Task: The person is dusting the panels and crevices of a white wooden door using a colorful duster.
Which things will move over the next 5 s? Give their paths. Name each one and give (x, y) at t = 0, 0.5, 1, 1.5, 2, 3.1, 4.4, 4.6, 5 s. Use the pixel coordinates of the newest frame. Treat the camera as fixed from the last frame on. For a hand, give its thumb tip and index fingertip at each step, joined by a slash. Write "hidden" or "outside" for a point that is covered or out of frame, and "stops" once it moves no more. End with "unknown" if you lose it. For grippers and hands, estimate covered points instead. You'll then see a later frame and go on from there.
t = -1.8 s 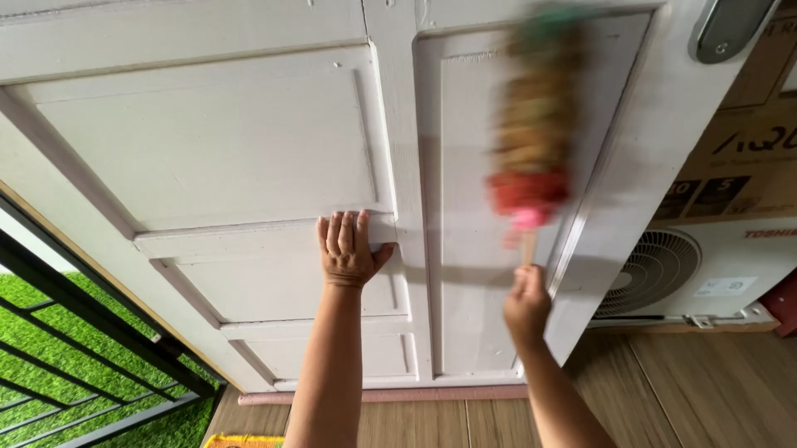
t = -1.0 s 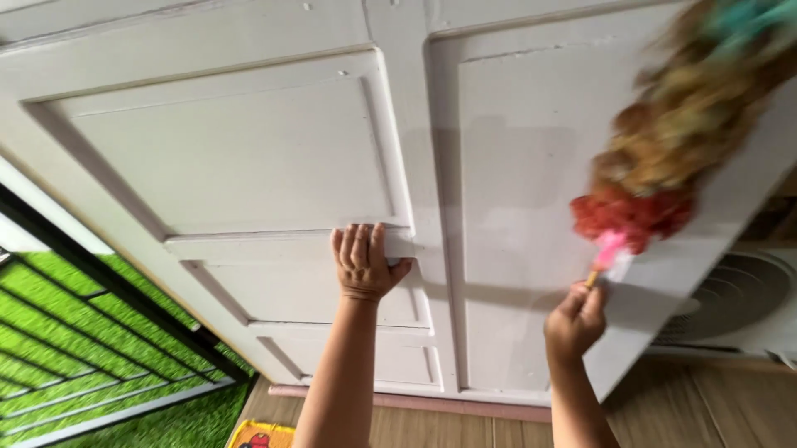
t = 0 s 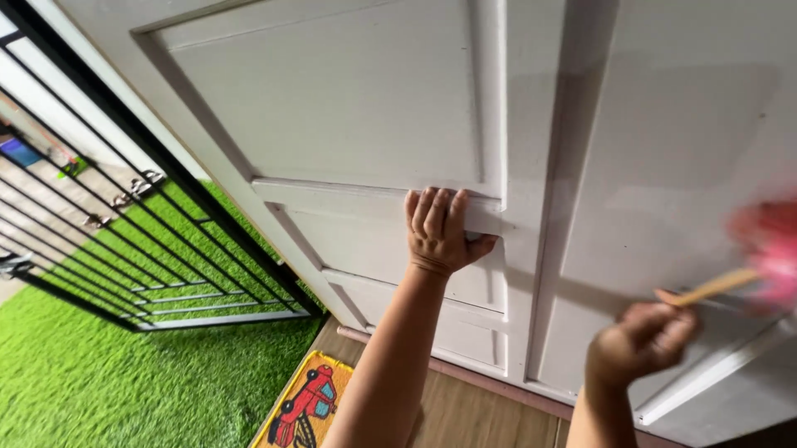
colorful feather duster: (772, 243) (567, 134) (505, 123) (666, 153) (412, 150) (503, 118) (149, 150) (290, 107) (334, 125)
left hand: (496, 235)/(461, 191) (487, 236)/(455, 194) (482, 240)/(462, 203) (342, 205)/(324, 164) (352, 208)/(336, 181) (338, 187)/(324, 164) (328, 184)/(314, 157) (335, 187)/(321, 157) (314, 175)/(285, 140)
right hand: (681, 309)/(665, 304) (529, 284)/(522, 280) (487, 270)/(489, 263) (559, 309)/(559, 316) (434, 271)/(434, 268) (412, 244)/(412, 241) (197, 303)/(214, 284) (305, 279)/(313, 267) (370, 271)/(373, 253)

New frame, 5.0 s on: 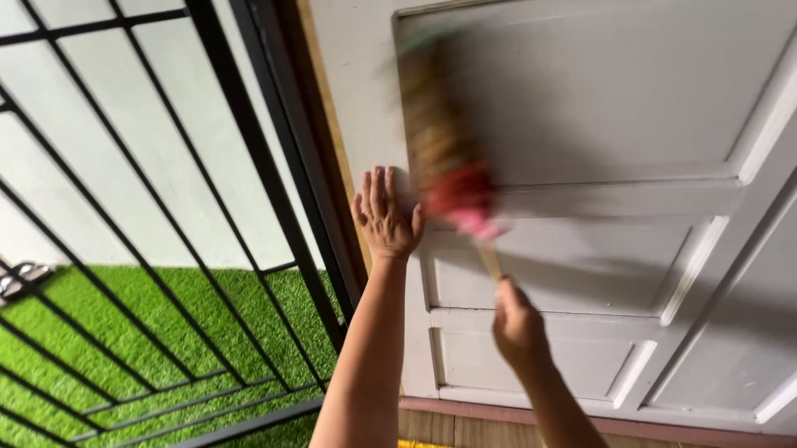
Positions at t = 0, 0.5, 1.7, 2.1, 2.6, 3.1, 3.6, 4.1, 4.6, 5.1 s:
colorful feather duster: (443, 149) (472, 111) outside (787, 110) outside (789, 89) (427, 122) (493, 214) (468, 221) (793, 230)
left hand: (422, 204)/(388, 170) (417, 206)/(387, 175) (422, 215)/(389, 177) (421, 216)/(389, 179) (421, 216)/(388, 182) (419, 214)/(387, 180) (416, 218)/(387, 186) (414, 217)/(387, 184) (423, 223)/(389, 190) (417, 216)/(386, 182)
right hand: (508, 295)/(503, 275) (505, 276)/(510, 258) (724, 288)/(725, 273) (697, 296)/(697, 283) (705, 291)/(702, 273) (655, 277)/(654, 266) (471, 281)/(469, 262) (634, 287)/(618, 269) (625, 296)/(604, 273) outside

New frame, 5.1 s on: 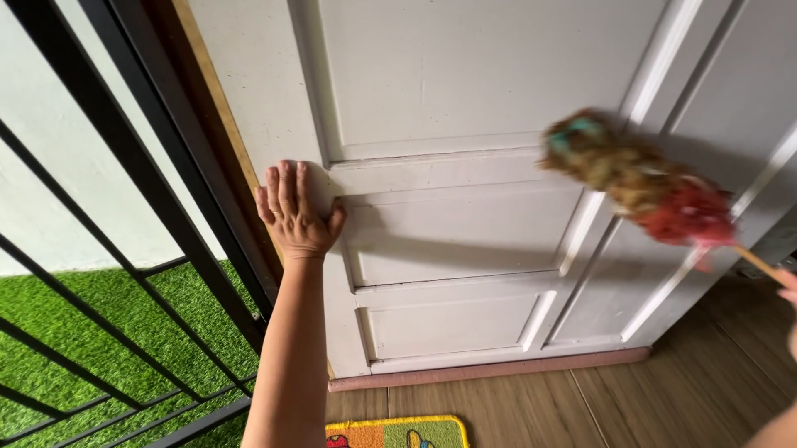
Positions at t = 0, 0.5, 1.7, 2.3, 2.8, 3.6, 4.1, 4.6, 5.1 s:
colorful feather duster: (648, 190) outside (634, 59) (593, 74) (503, 78) (397, 194) (386, 210) (356, 270) (352, 221)
left hand: (335, 200)/(296, 164) (334, 199)/(295, 164) (336, 204)/(294, 169) (335, 204)/(297, 169) (334, 205)/(298, 170) (335, 211)/(303, 180) (361, 314)/(331, 275) (401, 375)/(393, 348) (399, 326)/(404, 329)
right hand: (750, 272)/(736, 261) (701, 254)/(690, 255) (546, 241)/(552, 219) (488, 243)/(492, 225) (425, 252)/(428, 232) (502, 276)/(501, 262) (505, 285)/(505, 273) (479, 315)/(474, 305) (447, 337)/(451, 303)

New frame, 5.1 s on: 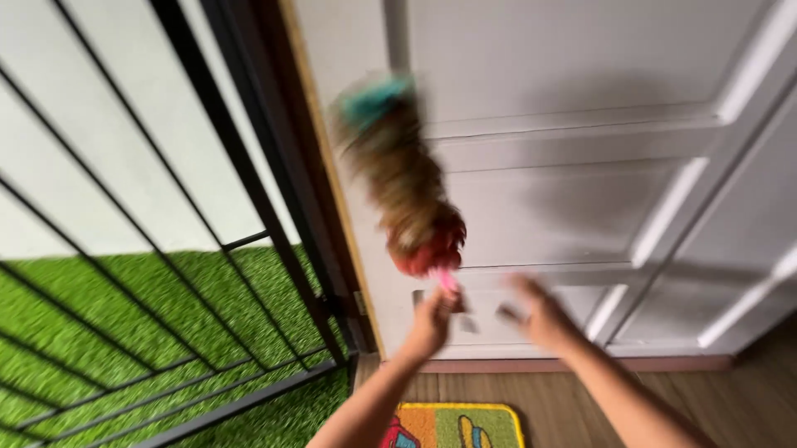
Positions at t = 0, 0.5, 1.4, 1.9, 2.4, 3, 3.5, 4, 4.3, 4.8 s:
colorful feather duster: (408, 199) (465, 214) (411, 202) (499, 230) (568, 244) (557, 269) (386, 280) (336, 204) (428, 196) (472, 205)
left hand: (453, 297)/(456, 301) (374, 267)/(374, 259) (308, 253)/(313, 261) (390, 256)/(391, 267) (472, 258)/(468, 252) (464, 297)/(461, 293) (297, 305)/(298, 307) (322, 289)/(344, 300) (478, 298)/(492, 292) (392, 273)/(370, 240)
right hand: (499, 310)/(503, 278) (610, 265)/(664, 227) (608, 269)/(650, 226) (604, 265)/(649, 226) (609, 270)/(640, 237) (624, 265)/(662, 221) (625, 267)/(662, 226) (581, 250)/(595, 231) (479, 313)/(475, 261) (574, 253)/(571, 242)

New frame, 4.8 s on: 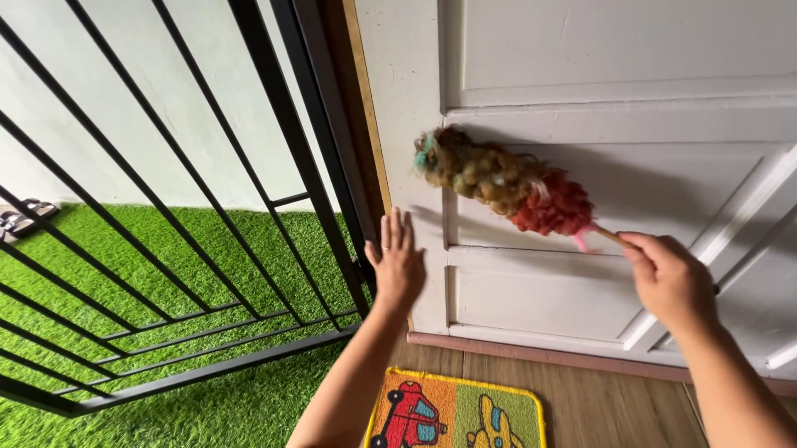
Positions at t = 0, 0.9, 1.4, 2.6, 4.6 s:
colorful feather duster: (517, 189) (528, 225) (524, 215) (546, 190) hidden
left hand: (425, 250)/(406, 214) (404, 251)/(404, 215) (405, 251)/(404, 215) (407, 249)/(400, 211) (449, 251)/(428, 204)
right hand: (624, 251)/(622, 239) (653, 250)/(640, 243) (646, 244)/(635, 235) (682, 236)/(675, 222) unknown

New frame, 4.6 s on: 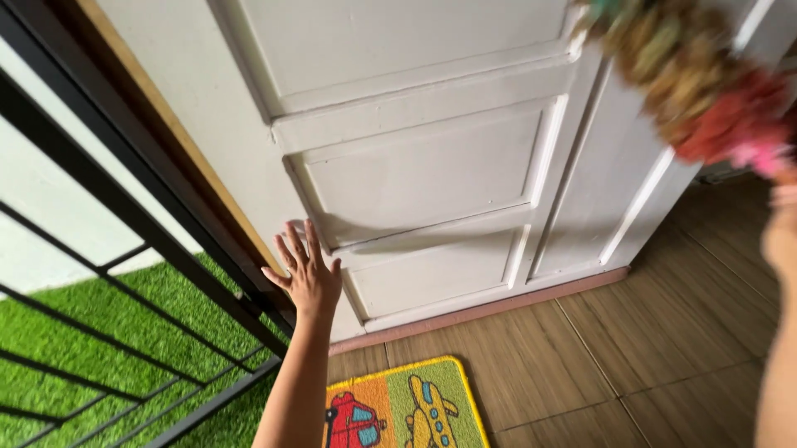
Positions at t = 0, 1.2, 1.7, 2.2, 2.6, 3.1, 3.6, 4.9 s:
colorful feather duster: hidden (404, 228) (514, 197) (639, 162) (600, 231) (595, 212) (387, 181) (398, 182)
left hand: (340, 263)/(304, 223) (297, 273)/(318, 240) (302, 272)/(317, 239) (309, 267)/(301, 238) stops

